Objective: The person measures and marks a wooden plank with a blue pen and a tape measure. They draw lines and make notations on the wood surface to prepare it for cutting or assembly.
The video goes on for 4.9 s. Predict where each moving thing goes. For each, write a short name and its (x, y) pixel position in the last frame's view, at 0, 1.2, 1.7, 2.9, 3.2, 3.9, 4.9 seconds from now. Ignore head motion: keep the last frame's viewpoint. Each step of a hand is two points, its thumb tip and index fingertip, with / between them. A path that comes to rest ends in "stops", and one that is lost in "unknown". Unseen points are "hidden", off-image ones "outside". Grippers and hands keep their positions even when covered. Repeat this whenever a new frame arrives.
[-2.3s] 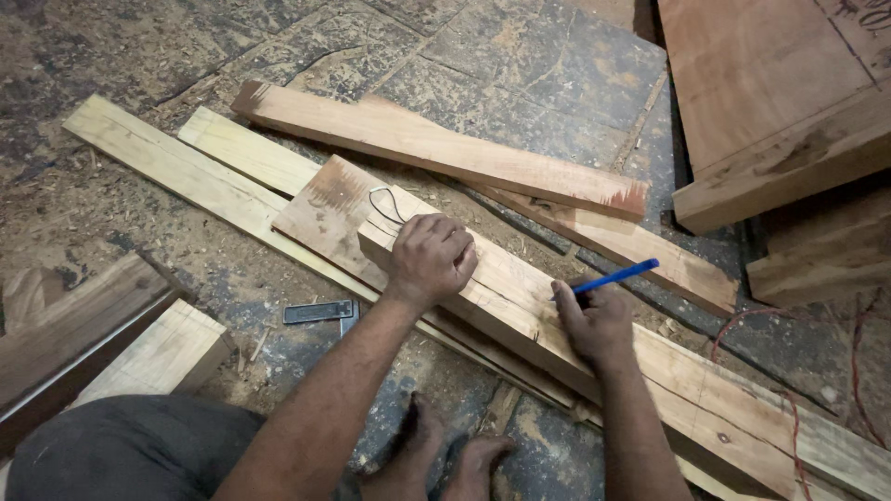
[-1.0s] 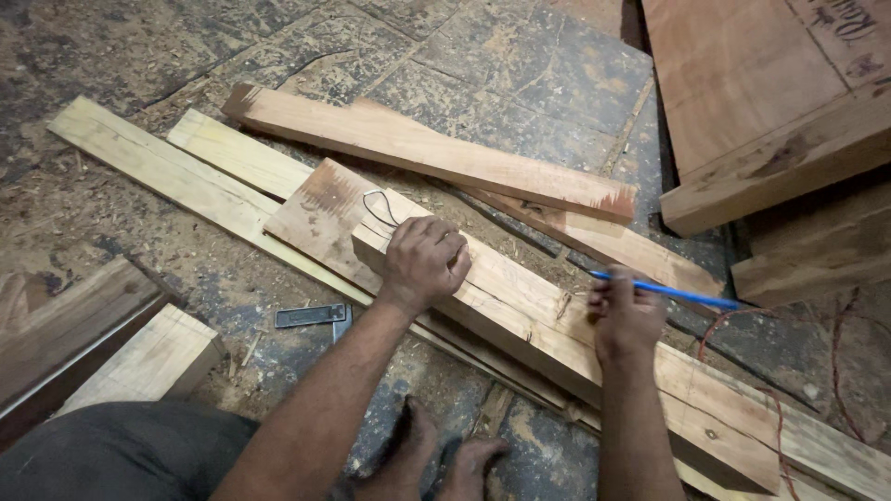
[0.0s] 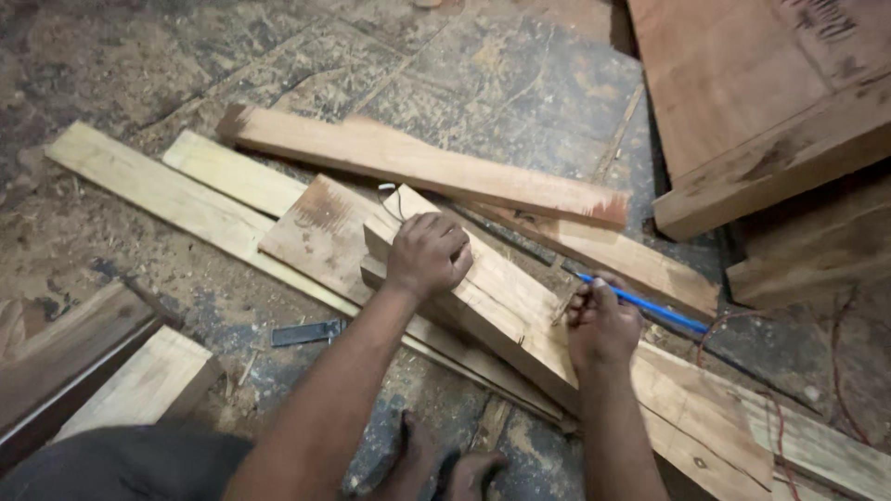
blue pen: (640, 302) (564, 338) (570, 332) (555, 281) (555, 289) (573, 281) (575, 280)
thick pale wooden plank with curved edge: (554, 341) (557, 338) (539, 334) (555, 303) stops
tape measure with black loop strap: (416, 228) (453, 234) (406, 239) (438, 216) stops
left hand: (467, 245)/(459, 242) (495, 256)/(485, 240) (460, 250)/(451, 241) (475, 232)/(471, 222) stops
right hand: (596, 286)/(596, 278) (532, 370)/(560, 295) (549, 377)/(554, 305) (518, 291)/(515, 284) (517, 300)/(514, 293) (530, 288)/(529, 284) (530, 291)/(528, 287)

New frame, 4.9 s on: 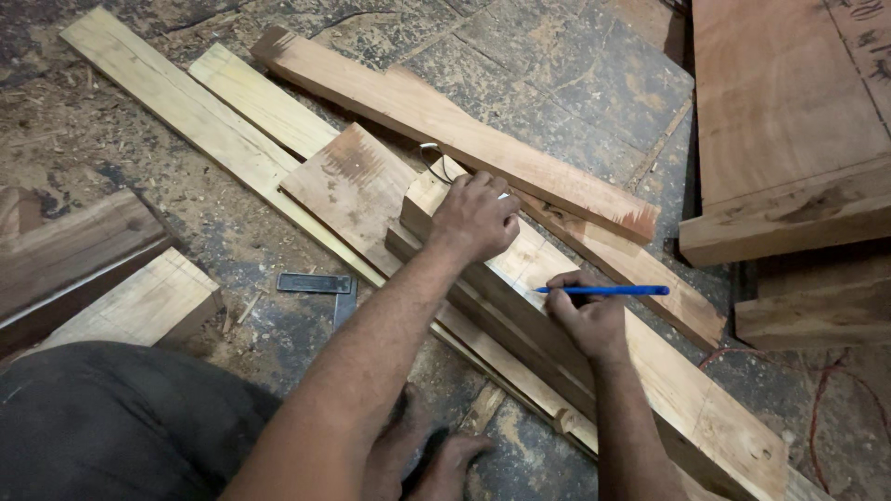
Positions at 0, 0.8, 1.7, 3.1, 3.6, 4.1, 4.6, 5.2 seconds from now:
blue pen: (603, 291) (607, 288) (659, 383) (592, 293) (580, 298) (589, 292) (605, 293) (615, 307)
thick pale wooden plank with curved edge: (574, 312) (573, 312) (585, 321) (557, 315) (556, 328) stops
tape measure with black loop strap: (479, 196) (477, 194) (487, 172) (489, 184) stops
left hand: (513, 219)/(509, 209) (512, 218)/(508, 209) (527, 201)/(523, 195) (525, 220)/(520, 199) stops
right hand: (554, 292)/(552, 287) (562, 288)/(560, 289) (657, 349)/(662, 340) (548, 290)/(546, 281) (536, 300)/(536, 289) (545, 291)/(544, 284) (559, 296)/(561, 292) (573, 317)/(572, 315)

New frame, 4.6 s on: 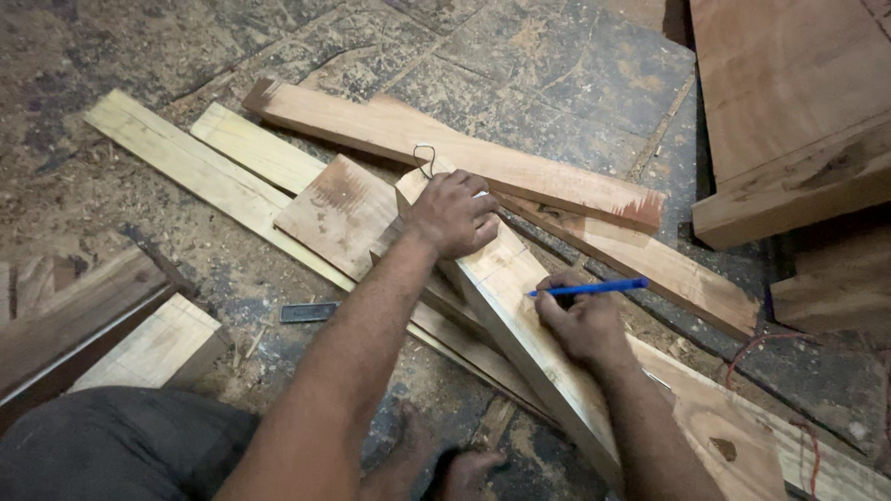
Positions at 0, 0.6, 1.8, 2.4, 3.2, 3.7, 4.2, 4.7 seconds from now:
blue pen: (589, 288) (602, 302) (543, 296) (534, 295) (580, 302) (567, 300) stops
thick pale wooden plank with curved edge: (543, 328) (549, 333) (551, 380) (554, 396) (535, 329) (527, 327) stops
left hand: (494, 222)/(489, 206) (495, 222)/(489, 206) (479, 220)/(484, 211) (470, 217)/(475, 209) (485, 219)/(483, 203) stops
right hand: (541, 297)/(545, 293) (558, 317)/(558, 316) (513, 322)/(512, 317) (511, 334)/(514, 332) (536, 312)/(534, 304) (527, 309)/(523, 300) (522, 304)/(522, 293) (522, 302)/(521, 290)

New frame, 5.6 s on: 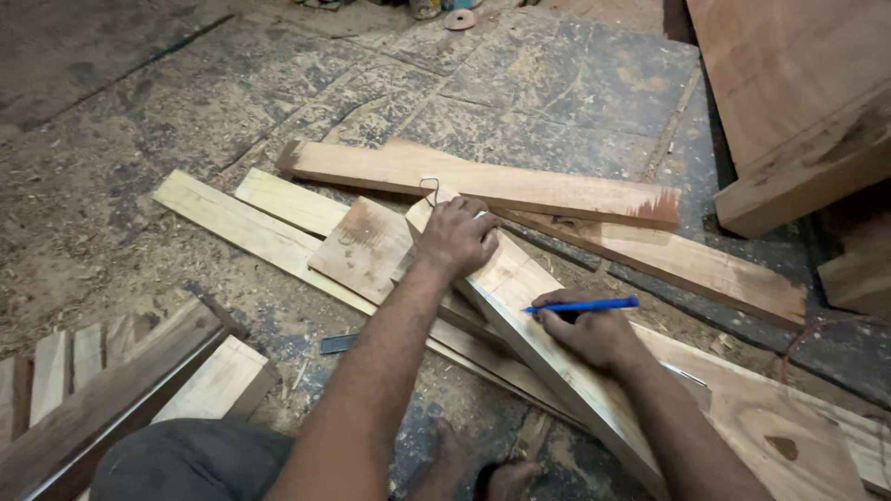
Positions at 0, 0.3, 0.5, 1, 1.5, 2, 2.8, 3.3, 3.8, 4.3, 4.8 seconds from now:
blue pen: (582, 305) (587, 305) (589, 304) (590, 299) (589, 302) (619, 300) (608, 294) (618, 297) (608, 288) (631, 293) (633, 330)
thick pale wooden plank with curved edge: (553, 335) (554, 340) (560, 341) (561, 343) (560, 343) (563, 338) (565, 333) (566, 332) (571, 338) (574, 339) (569, 331)
right hand: (543, 317)/(538, 307) (547, 323)/(542, 315) (547, 323)/(543, 317) (551, 328)/(551, 326) (556, 334)/(563, 340) (573, 305)/(569, 301) (570, 316)/(571, 315) (578, 318)/(575, 316) (576, 327)/(583, 330) (584, 317)/(579, 316) (587, 350)/(582, 345)

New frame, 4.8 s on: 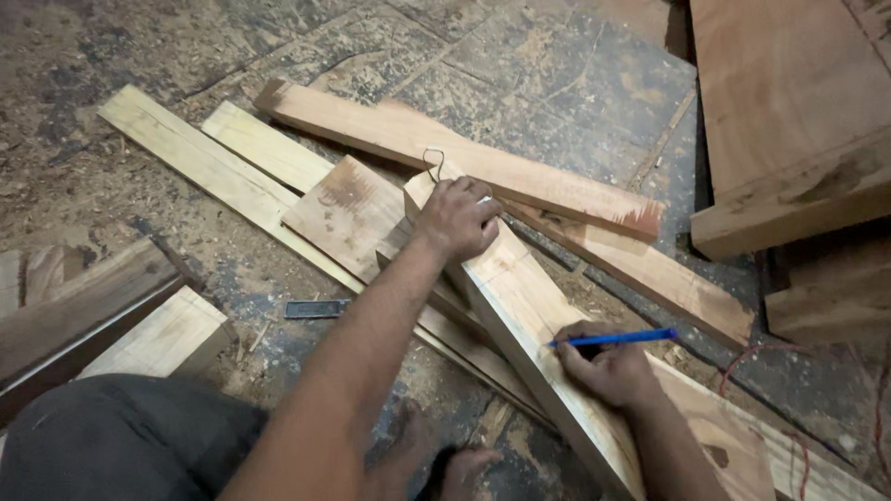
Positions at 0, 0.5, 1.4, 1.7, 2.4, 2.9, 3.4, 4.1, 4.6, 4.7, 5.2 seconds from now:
blue pen: (613, 338) (609, 334) (608, 339) (606, 335) (607, 332) (613, 335) (636, 335) (621, 339) (617, 345) (619, 341) (621, 332)
thick pale wooden plank with curved edge: (550, 331) (547, 338) (547, 342) (548, 342) stops
right hand: (565, 351)/(560, 346) (561, 346)/(556, 340) (558, 355)/(553, 350) (559, 358)/(555, 357) (561, 356)/(560, 354) (564, 360)/(563, 358) (580, 342)/(577, 335) (573, 344)/(570, 335) (568, 354)/(563, 346) (571, 354)/(563, 347) (573, 351)/(569, 348)

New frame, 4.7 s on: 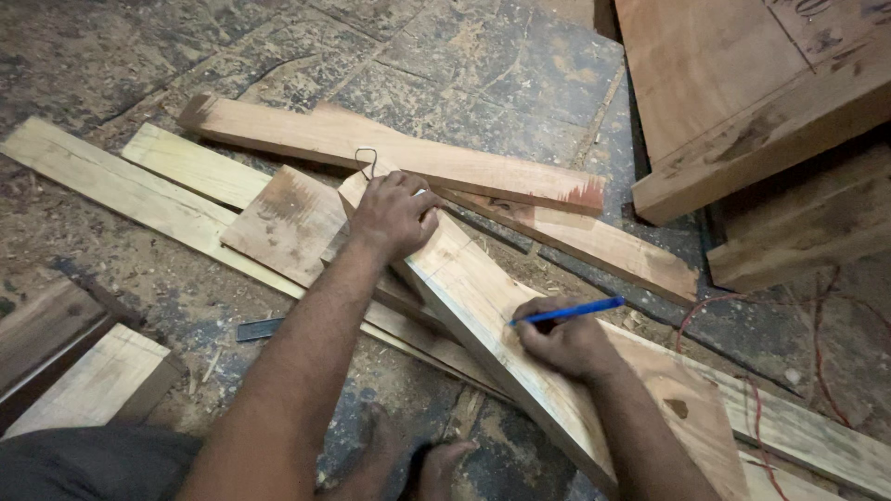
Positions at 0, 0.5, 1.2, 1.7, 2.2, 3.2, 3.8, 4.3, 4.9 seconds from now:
blue pen: (567, 312) (568, 304) (568, 291) (572, 312) (553, 310) (542, 293) (538, 293) (543, 289) (535, 295)
right hand: (524, 331)/(517, 326) (525, 329)/(523, 326) (533, 324)/(532, 327) (524, 336)/(523, 331) (515, 343)/(515, 342) (494, 301)/(496, 292) (491, 297)/(492, 289) (497, 298)/(498, 293) (491, 294)/(494, 285)

